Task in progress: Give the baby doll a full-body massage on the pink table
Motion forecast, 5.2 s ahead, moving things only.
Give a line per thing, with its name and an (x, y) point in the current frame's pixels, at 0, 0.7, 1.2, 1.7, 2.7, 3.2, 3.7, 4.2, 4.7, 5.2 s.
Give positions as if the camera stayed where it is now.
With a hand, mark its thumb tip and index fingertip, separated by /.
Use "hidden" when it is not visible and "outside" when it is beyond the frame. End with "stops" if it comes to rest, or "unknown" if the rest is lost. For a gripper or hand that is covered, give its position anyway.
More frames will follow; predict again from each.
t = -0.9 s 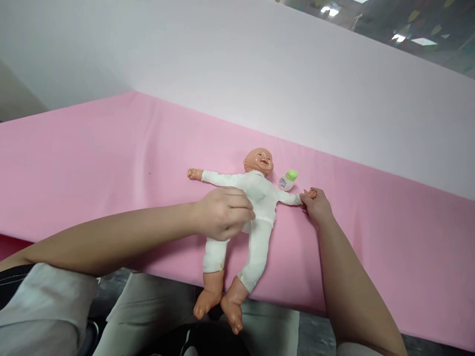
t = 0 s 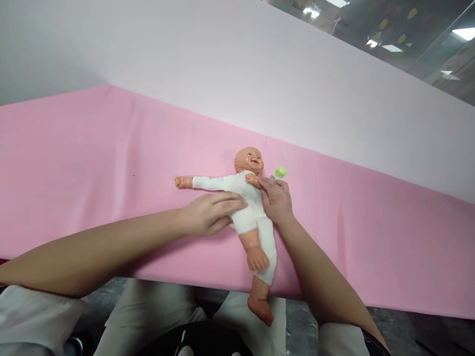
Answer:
left hand: (232, 217)/(249, 208) (234, 258)/(251, 237) (237, 232)/(251, 214) (239, 220)/(251, 206) (236, 209)/(247, 198) (242, 248)/(254, 236) (239, 245)/(251, 234) (238, 211)/(247, 197) (240, 267)/(252, 258) (236, 217)/(248, 205)
right hand: (266, 191)/(260, 180) (292, 182)/(306, 175) (287, 183)/(299, 176) (266, 189)/(267, 180) (274, 187)/(272, 176) (283, 183)/(289, 171) (291, 184)/(302, 181) (263, 193)/(258, 185) (292, 186)/(305, 179) (284, 183)/(292, 177)

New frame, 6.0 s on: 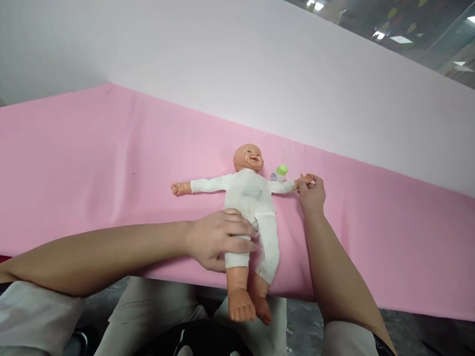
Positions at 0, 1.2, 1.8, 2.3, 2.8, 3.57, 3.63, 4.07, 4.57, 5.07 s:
baby doll with white cloth body: (249, 200) (249, 200) (249, 198) (248, 198) (248, 200) (238, 194) (238, 194) (235, 194) (237, 195) (239, 196)
left hand: (239, 263)/(258, 251) (238, 248)/(254, 236) (237, 224)/(251, 209) (237, 214)/(249, 200) (233, 264)/(251, 262) (227, 186)/(225, 176) (227, 184)/(223, 176) (227, 185)/(215, 162) (225, 188)/(230, 165) (226, 187)/(237, 172)
right hand: (298, 180)/(306, 177) (292, 181)/(304, 172) (293, 181)/(306, 173) (273, 185)/(276, 176) (292, 188)/(300, 187) (259, 215)/(251, 200) (257, 218)/(247, 199) (227, 261)/(214, 256) (258, 209)/(252, 196) (234, 241)/(241, 210)

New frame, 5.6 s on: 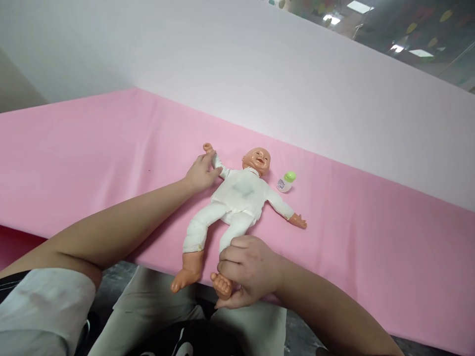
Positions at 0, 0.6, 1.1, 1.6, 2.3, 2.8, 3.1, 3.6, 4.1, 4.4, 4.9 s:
left hand: (221, 169)/(215, 151) (239, 202)/(248, 186) (216, 162)/(214, 148) (237, 200)/(248, 175) (230, 168)/(230, 161) (220, 157)/(219, 154) (236, 179)/(240, 170) (235, 179)/(242, 168) (216, 158)/(213, 152) (234, 176)/(237, 167) (230, 174)/(235, 162)
right hand: (213, 311)/(222, 275) (245, 218)/(248, 200) (217, 315)/(227, 276) (232, 256)/(235, 233) (227, 291)/(231, 254) (214, 316)/(222, 272) (235, 240)/(243, 219) (233, 242)/(238, 217) (214, 317)/(224, 273) (225, 268)/(232, 238) (240, 227)/(250, 205)

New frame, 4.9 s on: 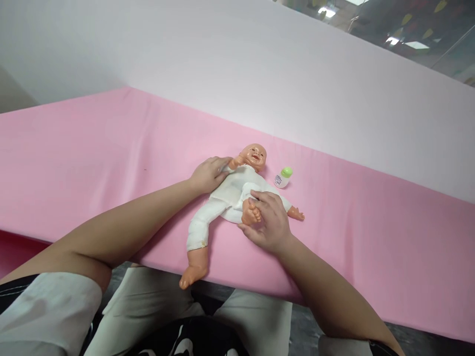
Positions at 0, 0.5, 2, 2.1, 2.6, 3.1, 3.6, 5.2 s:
baby doll with white cloth body: (239, 193) (238, 192) (239, 193) (239, 192) (240, 194) (240, 193) (238, 188) (229, 189)
left hand: (228, 172)/(233, 160) (212, 154)/(206, 150) (219, 160)/(220, 155) (226, 170)/(231, 158) (229, 177)/(238, 167) (199, 155)/(191, 145) (232, 173)/(232, 158) unknown
right hand: (240, 224)/(248, 202) (214, 309)/(227, 270) (220, 307)/(230, 272) (223, 282)/(225, 255) (247, 216)/(250, 198) (215, 294)/(227, 267) (248, 202)/(253, 208) (249, 204)/(265, 178)

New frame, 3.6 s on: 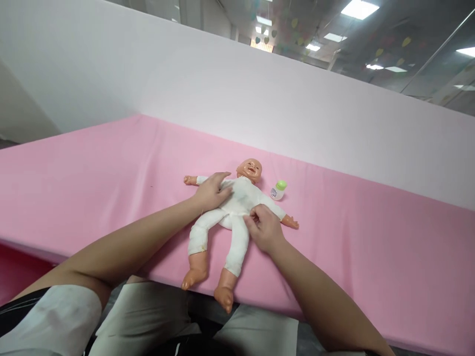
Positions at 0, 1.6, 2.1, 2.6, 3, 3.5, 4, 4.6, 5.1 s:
baby doll with white cloth body: (237, 202) (228, 202) (232, 200) (236, 199) (239, 199) (242, 196) stops
right hand: (245, 215)/(251, 221) (247, 217)/(261, 192) (247, 215)/(248, 201) (253, 212)/(257, 210) (256, 211)/(259, 207) (235, 224)/(251, 200) (246, 230)/(252, 198) (250, 221)/(255, 200) (250, 220)/(251, 213)

